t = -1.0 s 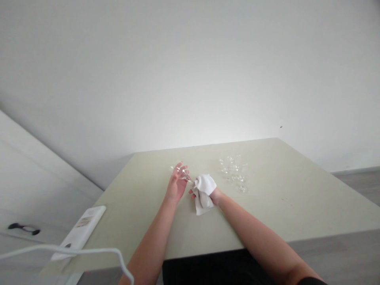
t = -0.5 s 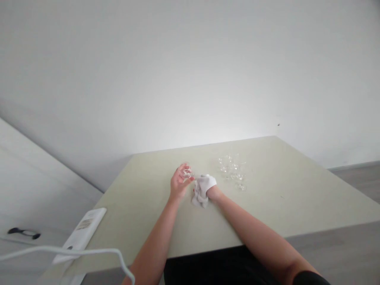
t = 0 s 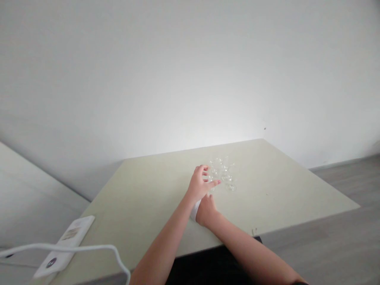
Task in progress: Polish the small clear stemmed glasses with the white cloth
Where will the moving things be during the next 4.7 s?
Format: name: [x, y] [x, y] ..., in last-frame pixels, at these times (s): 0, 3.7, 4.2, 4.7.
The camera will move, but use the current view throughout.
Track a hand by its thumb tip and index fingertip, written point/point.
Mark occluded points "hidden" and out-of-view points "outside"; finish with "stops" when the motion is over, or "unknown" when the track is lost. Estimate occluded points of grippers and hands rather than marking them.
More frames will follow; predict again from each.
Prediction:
white cloth: [195, 210] [198, 196] stops
right hand: [194, 209]/[192, 198] [325, 228]/[331, 214] [320, 222]/[327, 207] [344, 220]/[329, 210]

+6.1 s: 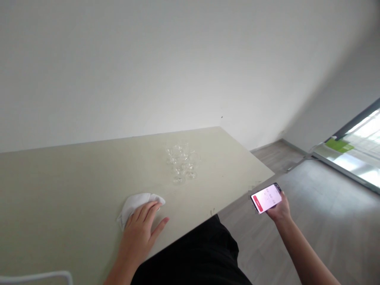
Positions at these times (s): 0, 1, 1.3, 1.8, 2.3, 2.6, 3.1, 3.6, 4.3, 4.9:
smartphone: [267, 198] [263, 191] [263, 192] [262, 191] [264, 190] [263, 191] [265, 190] [265, 191] [271, 218] [271, 196]
left hand: [165, 220]/[163, 205] [166, 220]/[163, 206] [166, 221]/[162, 206] [166, 221]/[163, 206] [166, 220]/[163, 206] [166, 220]/[163, 206] [166, 220]/[163, 206] [165, 220]/[163, 206] [169, 234]/[170, 220] [167, 231]/[168, 215]
right hand: [277, 191]/[273, 190] [266, 189]/[264, 185] [266, 192]/[266, 186] [265, 191]/[266, 185] [264, 191]/[266, 184] [267, 190]/[267, 185] [273, 190]/[264, 182] [280, 187]/[264, 180] [265, 199]/[252, 204] [272, 194]/[266, 185]

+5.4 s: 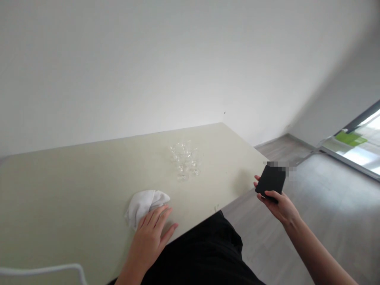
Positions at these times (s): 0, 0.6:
smartphone: [271, 181] [296, 172]
right hand: [264, 190]/[262, 177] [312, 170]/[289, 164]

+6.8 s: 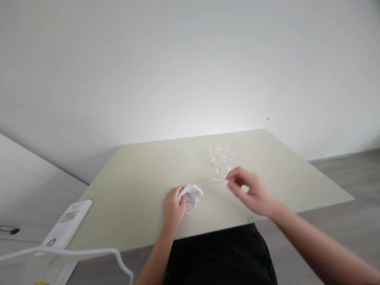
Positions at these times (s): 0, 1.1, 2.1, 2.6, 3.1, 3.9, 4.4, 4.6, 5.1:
white cloth: [191, 197] [224, 199] [239, 202] stops
bunch of clear stemmed glasses: [221, 155] [221, 155] [220, 153] [185, 148] [152, 162] stops
left hand: [185, 194]/[185, 188] [247, 225]/[249, 205] [215, 151]/[222, 146] [185, 146]/[187, 146] [149, 158]/[152, 157] [217, 156]/[224, 147] [225, 161]/[229, 163] [225, 164]/[232, 160] [217, 163]/[220, 166]
right hand: [219, 195]/[217, 196] [233, 200]/[224, 193] [256, 191]/[243, 192] [254, 193]/[244, 192] stops

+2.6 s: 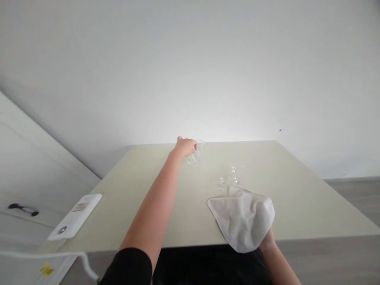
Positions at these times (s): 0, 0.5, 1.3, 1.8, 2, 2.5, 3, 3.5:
bunch of clear stemmed glasses: [194, 154] [160, 164] stops
bunch of clear stemmed glasses: [230, 178] [230, 178] [230, 178] [234, 177] [233, 176] [224, 177] [172, 189] [151, 188]
left hand: [193, 152]/[195, 151] [158, 160]/[161, 159] [224, 164]/[232, 156] [232, 171]/[236, 173] [232, 174]/[239, 170] [224, 171]/[226, 176] [169, 184]/[172, 186] [145, 183]/[150, 183]

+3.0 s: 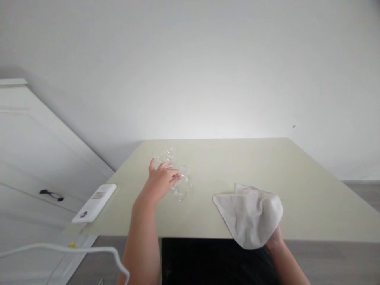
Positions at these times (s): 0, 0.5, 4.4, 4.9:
white cloth: [251, 215] [250, 214] [230, 206] [233, 206]
bunch of clear stemmed glasses: [180, 182] [160, 181] hidden hidden
small clear stemmed glass: hidden hidden [156, 180] [158, 188]
left hand: [177, 178]/[180, 180] [154, 176]/[159, 176] [166, 181]/[149, 178] [171, 185]/[152, 178]
right hand: [265, 204]/[255, 202] [267, 204]/[254, 202] [236, 226]/[235, 219] [234, 202]/[239, 201]

